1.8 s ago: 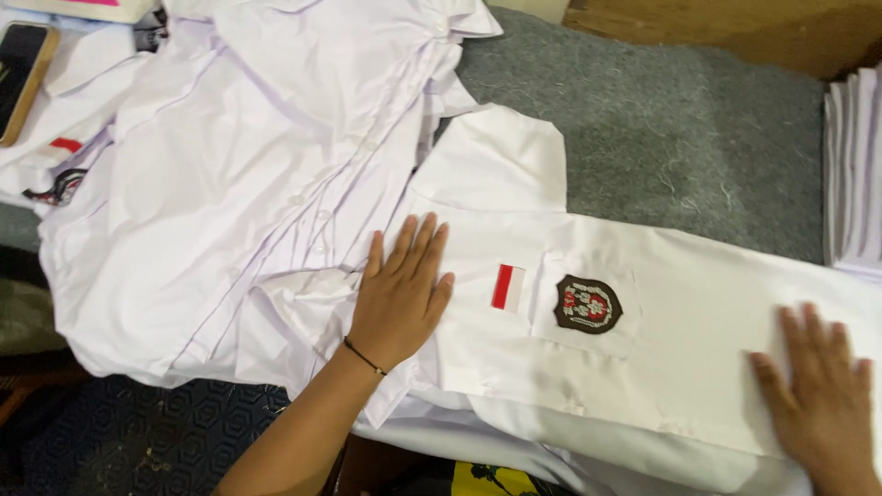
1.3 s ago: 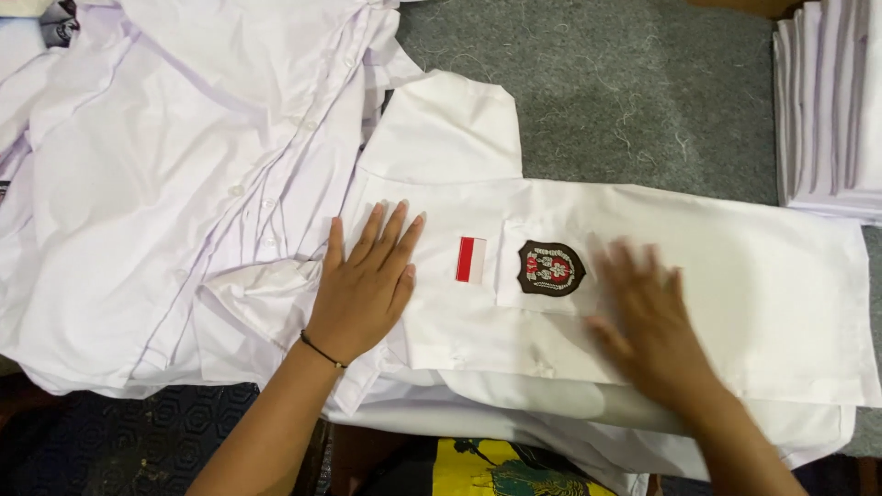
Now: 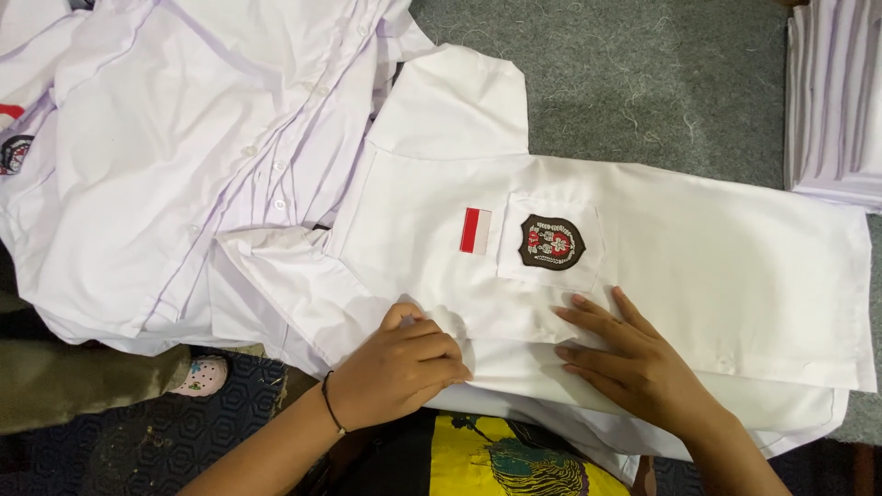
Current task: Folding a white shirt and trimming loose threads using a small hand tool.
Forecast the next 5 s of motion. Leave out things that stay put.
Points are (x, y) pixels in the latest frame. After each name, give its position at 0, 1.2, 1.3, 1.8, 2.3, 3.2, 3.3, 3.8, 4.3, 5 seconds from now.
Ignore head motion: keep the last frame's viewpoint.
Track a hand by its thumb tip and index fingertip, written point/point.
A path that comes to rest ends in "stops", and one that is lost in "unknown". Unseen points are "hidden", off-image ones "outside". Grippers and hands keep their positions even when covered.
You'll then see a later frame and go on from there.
left hand: (461, 369)/(462, 380) (414, 255)/(404, 192) (449, 254)/(446, 186) (516, 241)/(524, 190) (453, 218)/(461, 170) (454, 229)/(451, 177) (446, 225)/(447, 176) (434, 221)/(438, 176) (423, 75)/(394, 48) (435, 60)/(453, 11)
right hand: (575, 369)/(559, 353) (590, 387)/(585, 378) (588, 349)/(580, 323) (579, 263)/(589, 203) (791, 248)/(827, 207) (773, 275)/(809, 227) (782, 271)/(828, 232) (526, 251)/(538, 187) (527, 89)/(540, 71) (527, 68)/(533, 64)

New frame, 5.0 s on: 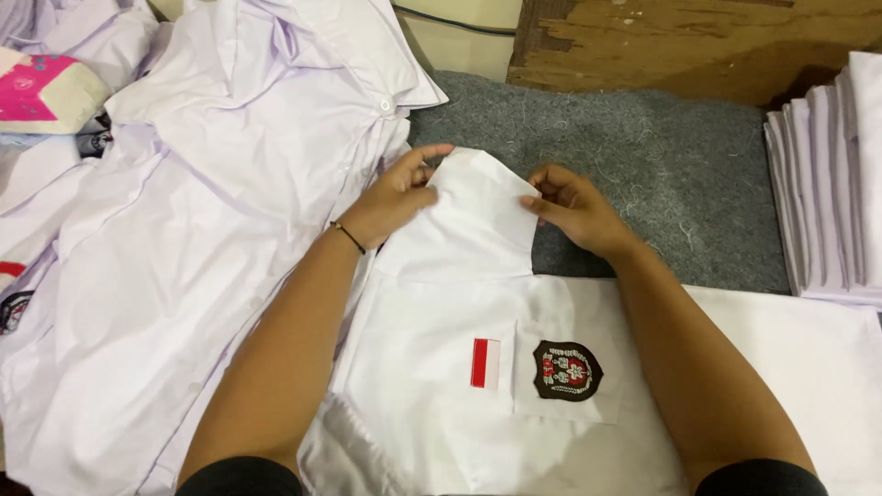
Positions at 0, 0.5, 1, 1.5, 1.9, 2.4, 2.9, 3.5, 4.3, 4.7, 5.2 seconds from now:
left hand: (435, 198)/(449, 151) (444, 178)/(449, 130) (469, 155)/(458, 153) (460, 160)/(450, 155) (419, 137)/(425, 117) (397, 132)/(401, 112) (367, 122)/(370, 103) (370, 125)/(377, 107) (381, 122)/(394, 114) (387, 127)/(401, 117) (396, 129)/(408, 120)
right hand: (524, 198)/(529, 194) (525, 206)/(527, 202) (542, 193)/(539, 184) (551, 204)/(552, 154) (456, 277)/(434, 245) (499, 193)/(501, 157) (427, 255)/(402, 228) (424, 235)/(421, 179) (479, 186)/(480, 138) (445, 244)/(426, 206) (448, 254)/(437, 217)

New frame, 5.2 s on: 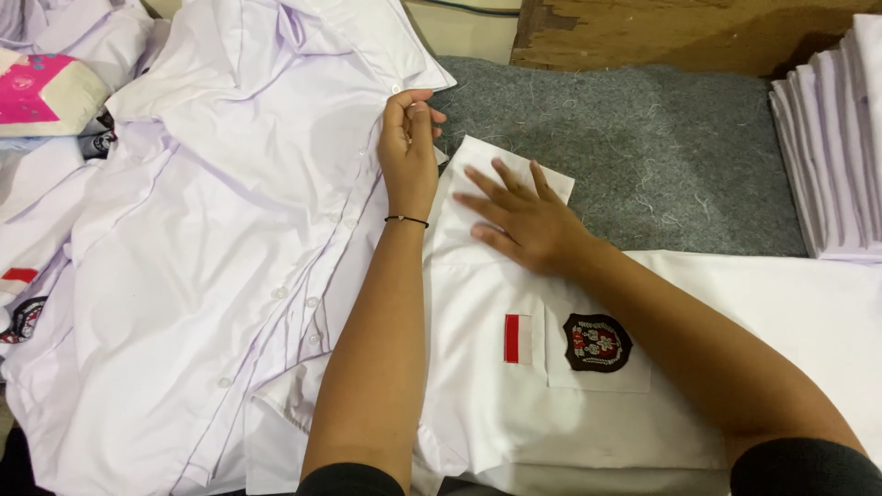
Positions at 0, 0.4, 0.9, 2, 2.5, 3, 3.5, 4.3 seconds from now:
left hand: (417, 107)/(428, 98) (475, 161)/(466, 134) (469, 164)/(467, 112) (467, 153)/(481, 136) (474, 141)/(465, 142) (469, 133)/(465, 133) (469, 133)/(464, 134) (471, 151)/(466, 140)
right hand: (472, 233)/(457, 198) (538, 174)/(546, 142) (540, 190)/(543, 179) (569, 171)/(571, 175) (552, 191)/(538, 193) (586, 170)/(578, 162) (584, 168)/(585, 175) (593, 141)/(592, 164)

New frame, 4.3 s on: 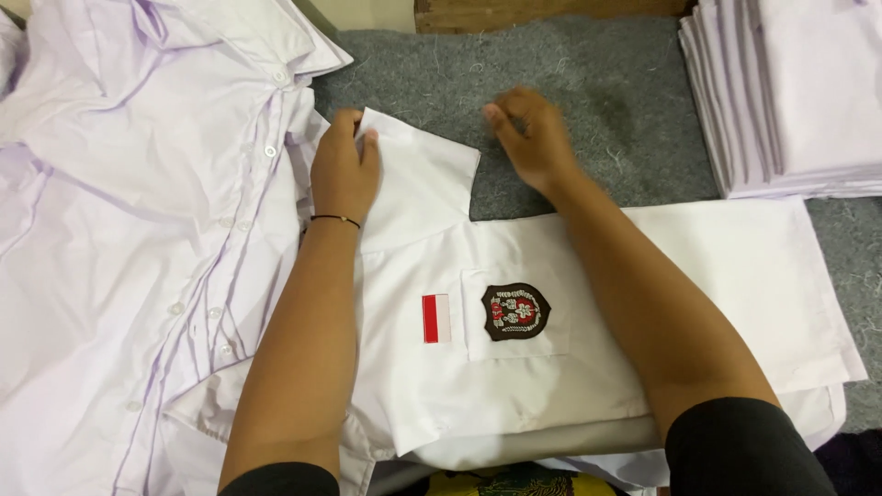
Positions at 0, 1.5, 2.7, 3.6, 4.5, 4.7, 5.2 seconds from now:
white short-sleeved shirt with badge and flag patch: (531, 336) (534, 336) (534, 336) (534, 335) (556, 339) (559, 342) (551, 360)
left hand: (369, 133)/(362, 121) (490, 206)/(486, 213) (490, 220)/(494, 214) (494, 237)/(493, 232) (503, 240)/(503, 225) (475, 406)/(486, 354) (342, 414)/(356, 410)
right hand: (488, 107)/(491, 130) (521, 214)/(523, 215) (570, 169)/(572, 142) (534, 227)/(540, 222) (710, 281)/(714, 244) (704, 430)/(685, 346) (747, 336)/(740, 332)

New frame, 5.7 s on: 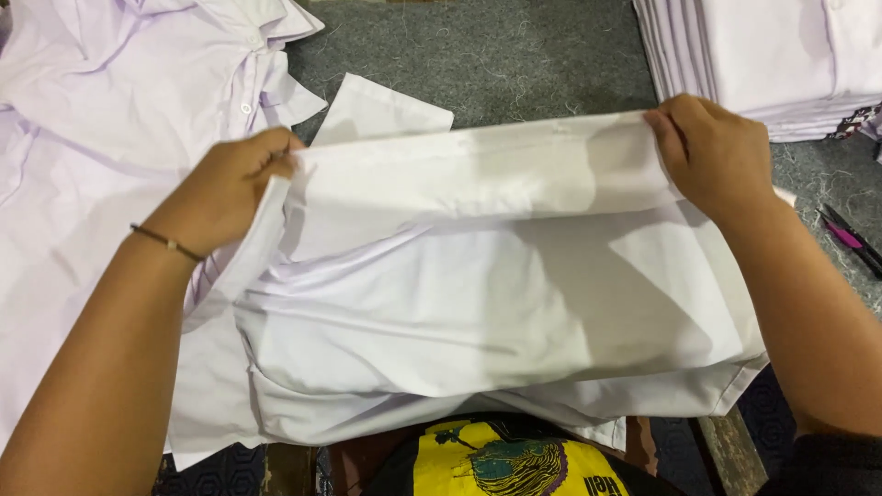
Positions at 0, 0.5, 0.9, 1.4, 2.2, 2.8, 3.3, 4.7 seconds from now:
white short-sleeved shirt with badge and flag patch: (496, 262) (490, 248) (488, 249) (505, 282) (490, 261) (512, 290) (515, 289) (496, 279)
left hand: (291, 161)/(297, 173) (277, 125)/(291, 144) (283, 146)/(280, 162) (325, 300)/(339, 307) (263, 159)/(280, 169) (321, 312)/(335, 291) (288, 286)/(269, 300) (319, 169)/(308, 181)
right hand: (656, 116)/(667, 124) (622, 60)/(647, 79) (642, 76)/(658, 86) (688, 273)/(707, 252) (752, 70)/(740, 65) (777, 264)/(765, 252) (758, 192)/(778, 212) (751, 157)/(756, 172)

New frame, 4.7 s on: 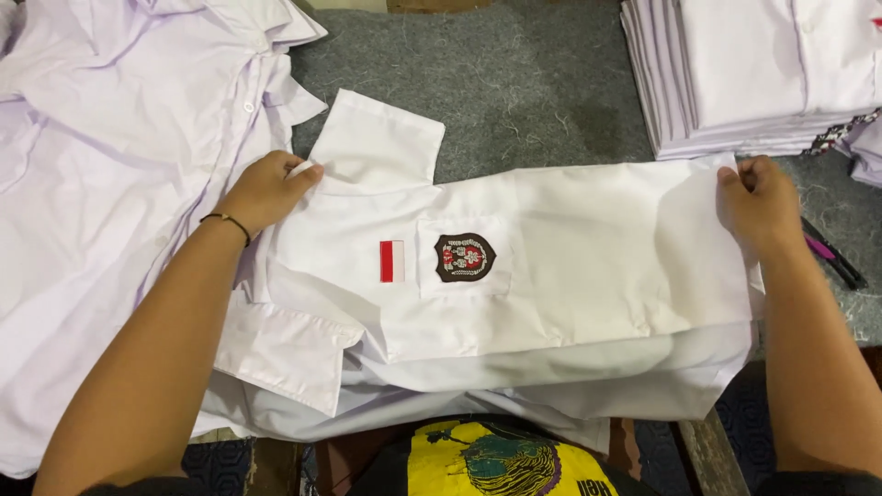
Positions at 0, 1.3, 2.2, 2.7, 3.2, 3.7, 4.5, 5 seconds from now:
white short-sleeved shirt with badge and flag patch: (485, 278) (484, 282) (491, 281) (488, 291) (490, 287) (507, 281) (491, 281) (478, 282)
left hand: (318, 167)/(307, 179) (242, 298)/(246, 247) (255, 362)/(281, 329) (204, 336)/(236, 342) (240, 292)/(213, 271) (147, 219)/(148, 249) (304, 358)/(325, 337) (309, 354)/(327, 333)
right hand: (729, 170)/(734, 184) (745, 252)/(773, 278) (740, 247)/(760, 265) (744, 244)/(752, 246) (743, 247)/(760, 253) (744, 250)/(758, 255) (760, 261)/(773, 280) (451, 356)/(436, 345)

